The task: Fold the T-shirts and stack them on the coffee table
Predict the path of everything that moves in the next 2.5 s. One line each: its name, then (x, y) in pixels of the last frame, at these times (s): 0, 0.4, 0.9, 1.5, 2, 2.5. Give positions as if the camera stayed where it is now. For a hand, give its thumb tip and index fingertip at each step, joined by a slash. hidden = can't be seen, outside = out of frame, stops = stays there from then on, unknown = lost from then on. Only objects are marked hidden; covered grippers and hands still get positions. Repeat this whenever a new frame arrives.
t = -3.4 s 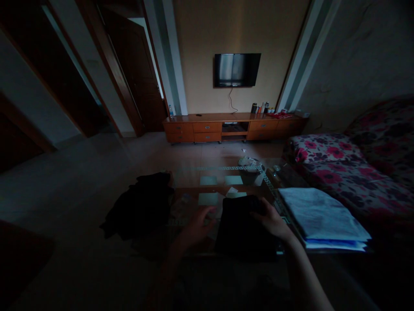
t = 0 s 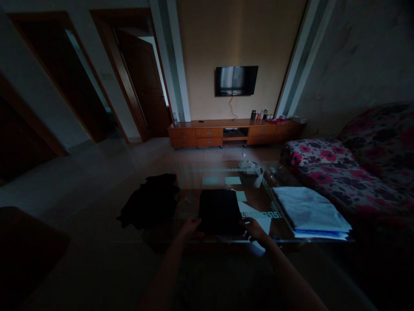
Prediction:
plain dark folded T-shirt: (220, 213) (219, 212) (219, 211) (219, 217) (217, 219) (217, 223)
right hand: (240, 222)/(242, 223) (235, 213)/(236, 208) (221, 218)/(222, 206) (224, 223)/(228, 213) (217, 209)/(217, 198) (226, 212)/(231, 202)

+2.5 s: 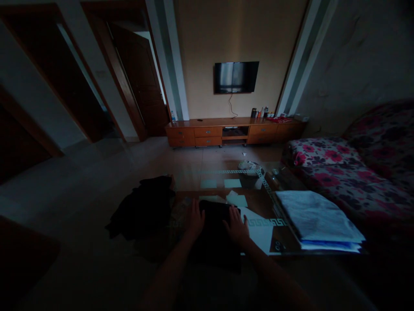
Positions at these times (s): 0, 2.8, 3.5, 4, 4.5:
plain dark folded T-shirt: (215, 233) hidden hidden hidden (317, 216)
left hand: (203, 212)/(199, 201) (210, 245)/(212, 231) (211, 243)/(212, 233) unknown

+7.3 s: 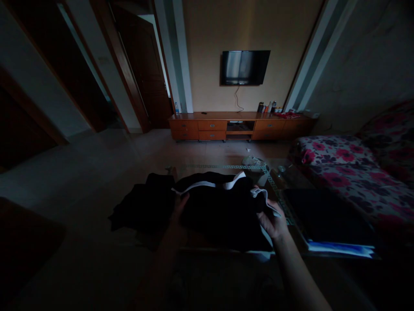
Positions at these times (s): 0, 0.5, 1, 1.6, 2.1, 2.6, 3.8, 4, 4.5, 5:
black T-shirt with red logo: (221, 213) (223, 210) (221, 210) (219, 216) (223, 221) (225, 223) (223, 230) (224, 231) (224, 237) (223, 244)
right hand: (265, 200)/(258, 192) (261, 207)/(264, 201) (241, 220)/(240, 215) (252, 211)/(249, 206) (235, 247)/(229, 241) (247, 209)/(256, 200) (265, 201)/(266, 197) (267, 203)/(266, 199) (267, 200)/(265, 195) (248, 217)/(251, 203)

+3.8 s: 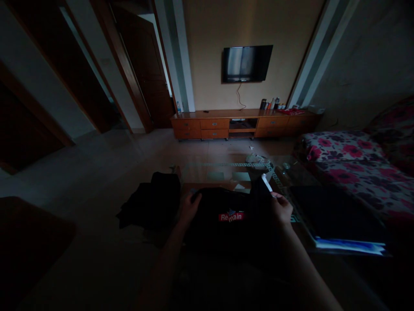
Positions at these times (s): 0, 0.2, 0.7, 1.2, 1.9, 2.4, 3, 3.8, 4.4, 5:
black T-shirt with red logo: (230, 226) (230, 228) (230, 234) (229, 240) (230, 241) (230, 242) (230, 244) (230, 244) (230, 246) (235, 251)
left hand: (201, 194)/(200, 193) (200, 195)/(198, 192) (194, 197)/(194, 196) (202, 210)/(203, 204) (196, 197)/(197, 197) (189, 198)/(191, 199) (192, 201)/(191, 200) (187, 203)/(189, 202) (186, 204)/(188, 206) (171, 200)/(176, 196)
right hand: (271, 197)/(272, 194) (273, 199)/(271, 196) (273, 197)/(270, 192) (254, 214)/(256, 200) (258, 200)/(259, 199) (265, 197)/(262, 200) (261, 204)/(263, 203) (264, 203)/(266, 203) (264, 205)/(268, 212) (296, 199)/(293, 200)

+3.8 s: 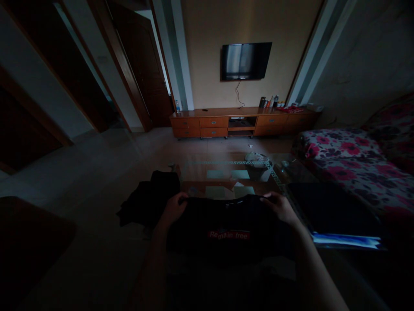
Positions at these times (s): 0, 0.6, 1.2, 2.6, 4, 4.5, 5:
black T-shirt with red logo: (229, 240) (229, 242) (233, 246) (230, 276) (251, 294) (235, 212) (228, 202)
left hand: (186, 201)/(188, 199) (185, 202)/(187, 204) (170, 197)/(175, 194) (119, 188)/(131, 185) outside/(17, 205) (141, 150)/(142, 161) (200, 169)/(199, 163)
right hand: (262, 199)/(264, 200) (262, 201)/(266, 209) (292, 195)/(290, 197) (376, 198)/(357, 196) outside (339, 144)/(346, 149) unknown

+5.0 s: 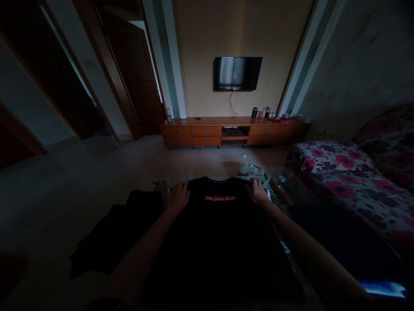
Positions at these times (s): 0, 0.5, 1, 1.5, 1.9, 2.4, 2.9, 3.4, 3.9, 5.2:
black T-shirt with red logo: (221, 235) (219, 245) (223, 251) (223, 251) (225, 244) stops
left hand: (188, 191)/(187, 183) (195, 225)/(193, 211) (189, 229)/(183, 214) (193, 211)/(190, 202) (202, 207)/(197, 195) (189, 201)/(187, 194) (171, 210)/(164, 208) (169, 212)/(165, 210) (183, 208)/(177, 207) (179, 222)/(178, 210)

